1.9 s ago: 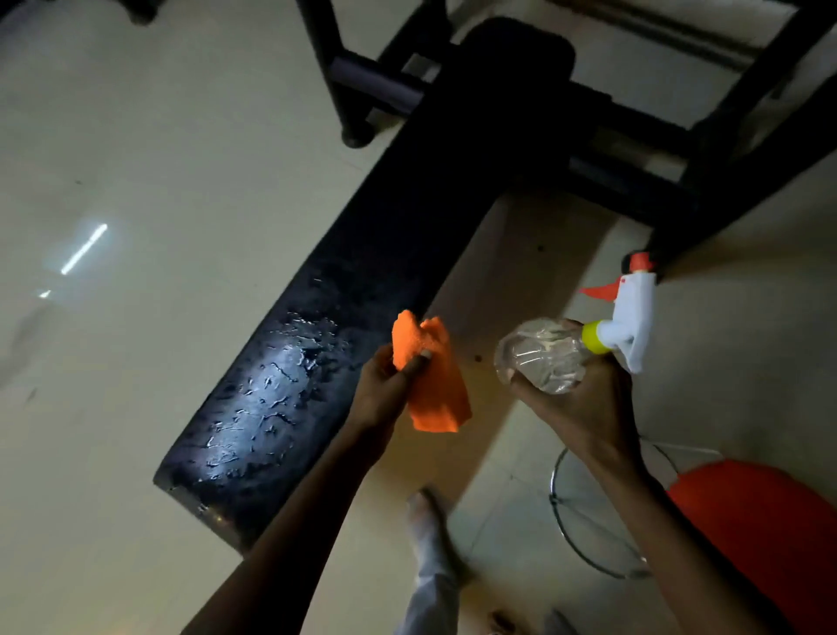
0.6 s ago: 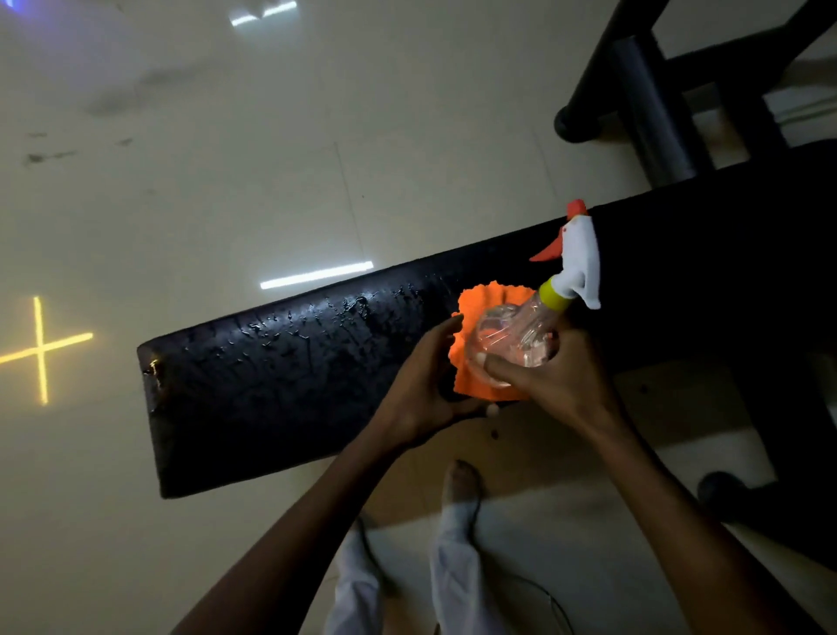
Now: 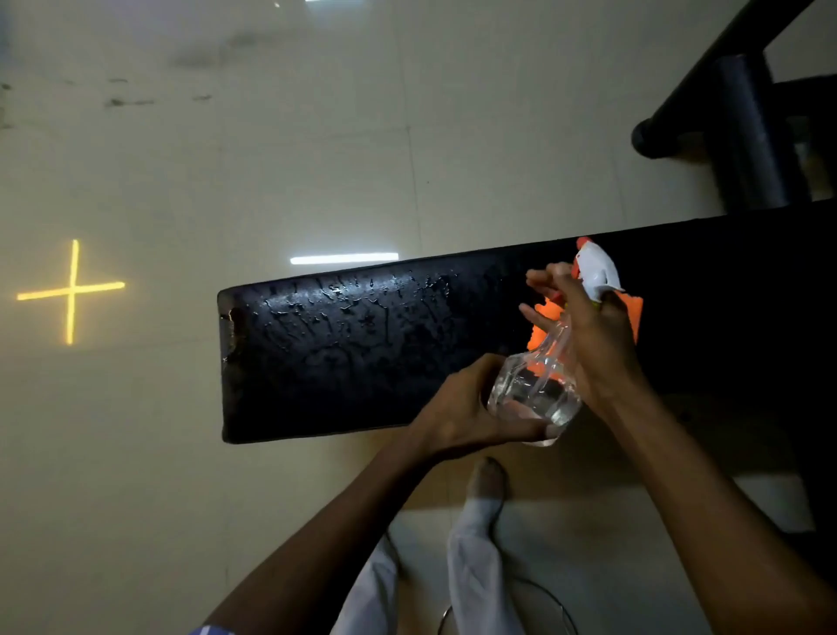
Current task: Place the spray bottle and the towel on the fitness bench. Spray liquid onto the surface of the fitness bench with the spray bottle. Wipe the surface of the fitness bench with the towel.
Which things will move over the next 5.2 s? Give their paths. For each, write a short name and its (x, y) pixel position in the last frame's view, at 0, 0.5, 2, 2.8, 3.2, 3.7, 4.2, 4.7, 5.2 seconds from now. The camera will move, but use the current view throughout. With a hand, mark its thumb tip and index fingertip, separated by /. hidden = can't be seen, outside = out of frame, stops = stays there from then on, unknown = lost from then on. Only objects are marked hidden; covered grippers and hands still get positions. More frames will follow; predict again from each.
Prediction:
orange towel: (585, 327) (585, 327) (585, 327) (585, 327) (585, 327) (593, 342) (590, 345) (586, 355) (577, 279)
clear spray bottle with white and red trigger head: (556, 356) (577, 395) (417, 454) (523, 505) (610, 432) (714, 311) (687, 307) (709, 311) (709, 311)
left hand: (551, 427)/(521, 367) (427, 366)/(407, 310) (293, 422)/(257, 376) (419, 407)/(401, 350) (495, 394)/(479, 340) (591, 326)/(556, 298) (595, 332)/(562, 310) (593, 333)/(582, 318) (462, 333)/(449, 309)
right hand: (554, 269)/(541, 270) (501, 305)/(512, 276) (292, 397)/(305, 375) (462, 416)/(472, 382) (635, 371)/(624, 381) (775, 264)/(794, 260) (694, 299)/(777, 267) (628, 352)/(594, 351) (543, 305)/(548, 296)

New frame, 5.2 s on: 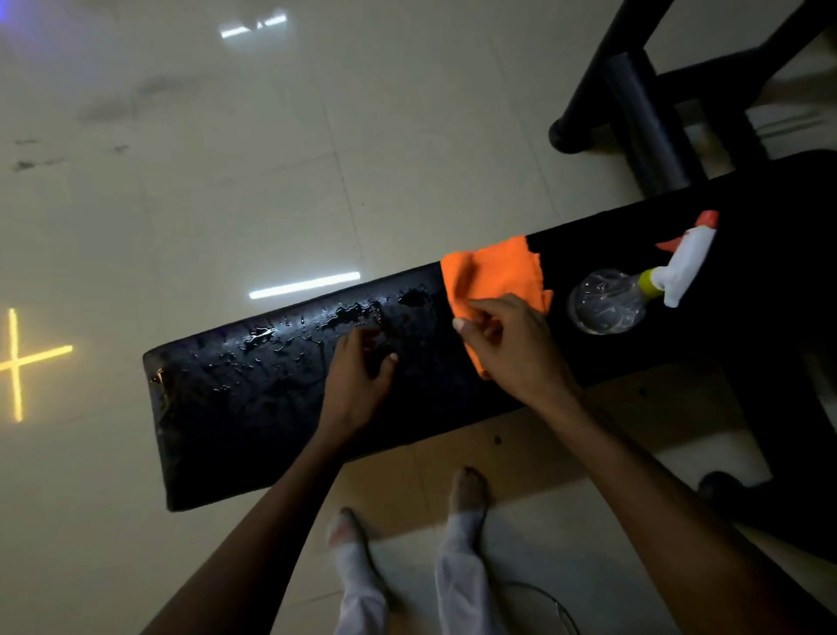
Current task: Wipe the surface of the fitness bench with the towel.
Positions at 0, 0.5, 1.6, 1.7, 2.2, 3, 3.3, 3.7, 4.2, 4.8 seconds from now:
orange towel: (494, 288) (473, 312) (435, 305) (432, 289) (397, 293) (325, 341) (310, 320) (298, 339) (250, 336) (219, 358)
left hand: (394, 357)/(380, 335) (378, 382)/(355, 342) (334, 400)/(318, 360) (333, 402)/(317, 362) (304, 416)/(288, 374) (253, 440)/(236, 398) (245, 444)/(226, 402) (232, 452)/(211, 411) (226, 456)/(209, 414) (194, 347)/(190, 340)
right hand: (464, 319)/(469, 309) (441, 318)/(452, 275) (428, 307)/(423, 268) (411, 285)/(414, 249) (373, 287)/(377, 256) (308, 353)/(292, 312) (285, 319)/(286, 282) (282, 343)/(273, 304) (230, 338)/(220, 302) (291, 318)/(288, 297)

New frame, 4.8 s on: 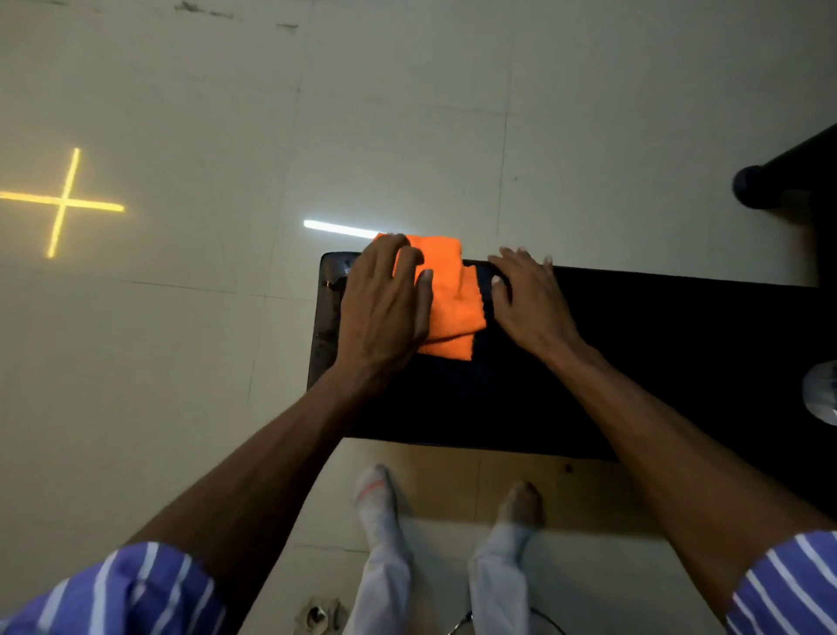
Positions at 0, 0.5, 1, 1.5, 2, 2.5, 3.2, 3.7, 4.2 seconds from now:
orange towel: (432, 295) (408, 325) (388, 326) (379, 306) (373, 350) (358, 359) (359, 399) (387, 404) (451, 419)
left hand: (420, 273)/(410, 264) (433, 331)/(417, 284) (415, 334)/(388, 292) (406, 311)/(381, 271) (397, 356)/(369, 315) (370, 363)/(349, 321) (377, 394)/(349, 358) (406, 399)/(379, 364) (479, 424)/(457, 386)
right hand: (501, 279)/(496, 253) (485, 295)/(497, 253) (466, 317)/(478, 270) (468, 317)/(480, 270) (468, 317)/(480, 270) (468, 317)/(479, 269) (467, 318)/(480, 270) (467, 319)/(479, 271) (479, 320)/(478, 275)

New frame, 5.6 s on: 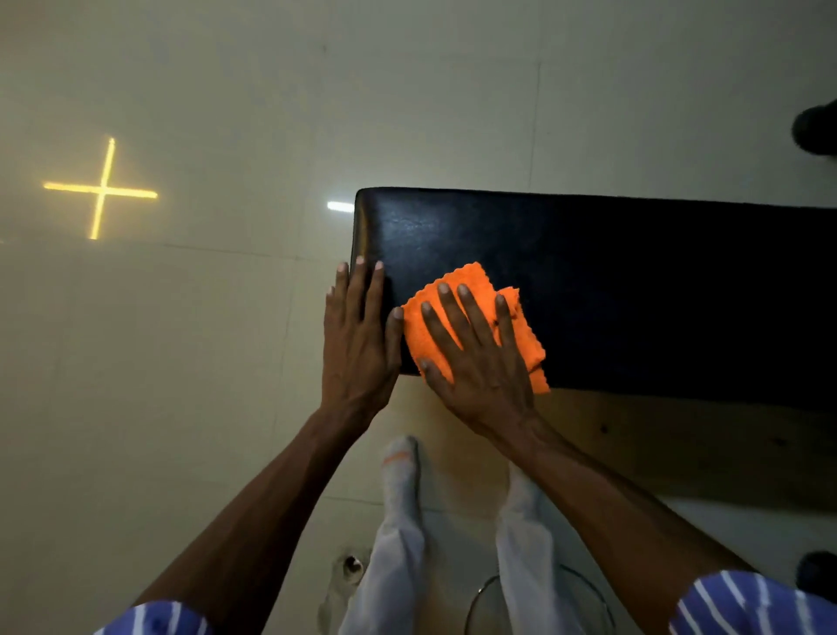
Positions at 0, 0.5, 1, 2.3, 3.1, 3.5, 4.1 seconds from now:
orange towel: (476, 327) (575, 308) (615, 290) (754, 218) (827, 231) outside (768, 327)
left hand: (392, 309)/(373, 265) (465, 310)/(464, 261) (511, 292)/(512, 246) (599, 262)/(602, 213) (673, 263)/(675, 213) (682, 270)/(689, 218) (677, 279)/(686, 227)
right hand: (431, 352)/(435, 298) (536, 304)/(563, 257) (581, 302)/(603, 250) (721, 235)/(748, 194) (778, 242)/(815, 216) (779, 246)/outside (697, 349)/(777, 303)

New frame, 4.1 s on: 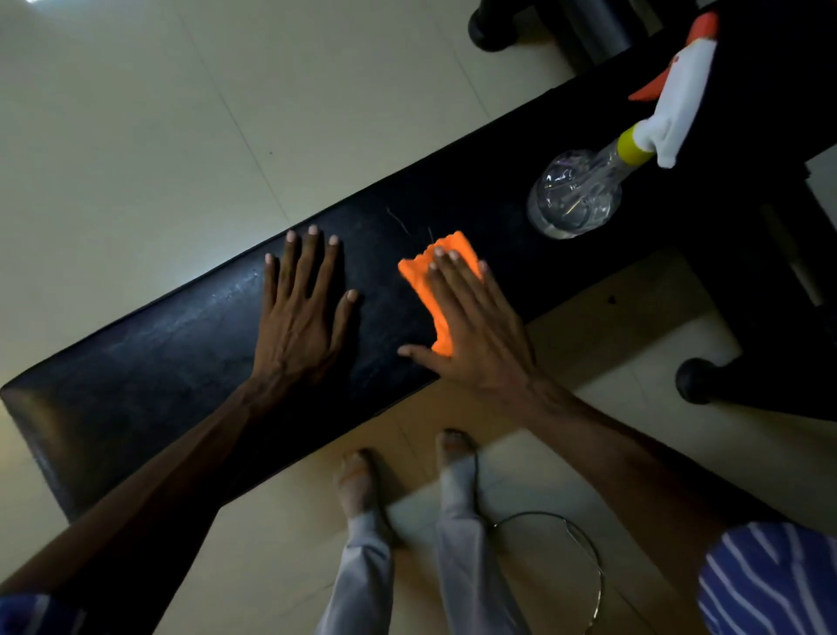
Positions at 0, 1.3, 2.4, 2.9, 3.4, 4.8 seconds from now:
orange towel: (445, 285) (430, 324) (475, 286) (460, 213) (442, 225) (450, 286)
left hand: (348, 291)/(328, 239) (427, 293)/(407, 291) (389, 267)/(363, 226) (375, 249)/(350, 201) (373, 257)/(350, 209) (368, 285)/(357, 250)
right hand: (404, 340)/(441, 259) (443, 328)/(472, 273) (423, 290)/(446, 227) (431, 176)/(447, 130) (408, 232)/(403, 177) (444, 270)/(452, 241)

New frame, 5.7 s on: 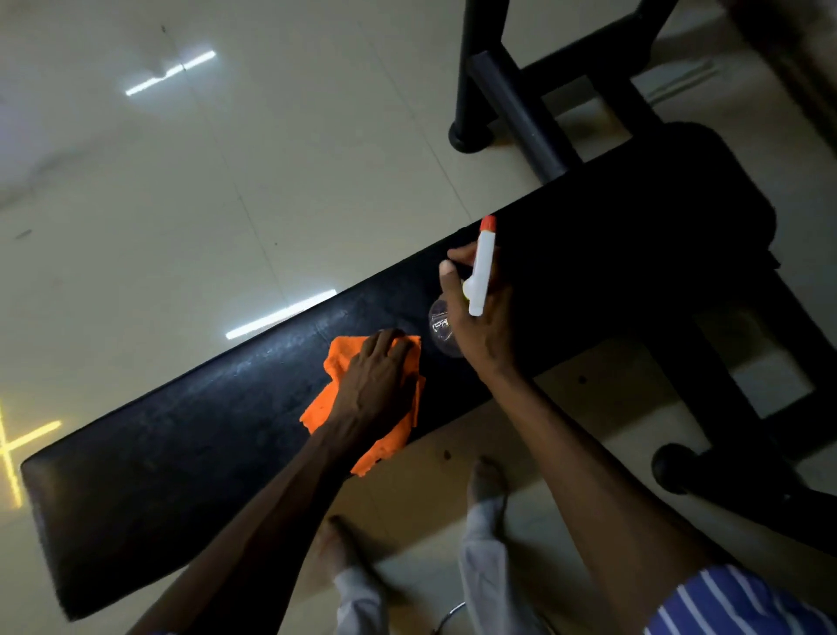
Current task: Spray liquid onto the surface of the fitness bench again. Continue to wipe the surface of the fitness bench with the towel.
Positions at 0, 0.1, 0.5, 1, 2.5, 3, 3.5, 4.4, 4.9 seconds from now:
clear spray bottle with white and red trigger head: (464, 301) (462, 290) (577, 347) (611, 359) (737, 388) (624, 390) (347, 367) (216, 425) (225, 423)
left hand: (414, 375)/(409, 347) (408, 368)/(398, 341) (433, 352)/(430, 306) (457, 343)/(439, 309) (526, 358)/(507, 309) (482, 368)/(454, 329) (374, 436)/(320, 367) (260, 454)/(192, 410) (276, 478)/(216, 460)
right hand: (448, 263)/(462, 256) (445, 241)/(453, 247) (480, 283)/(481, 270) (520, 287)/(520, 296) (658, 304)/(641, 283) (542, 345)/(559, 354) (284, 344)/(309, 330) (373, 373)/(375, 336) (371, 380)/(381, 359)

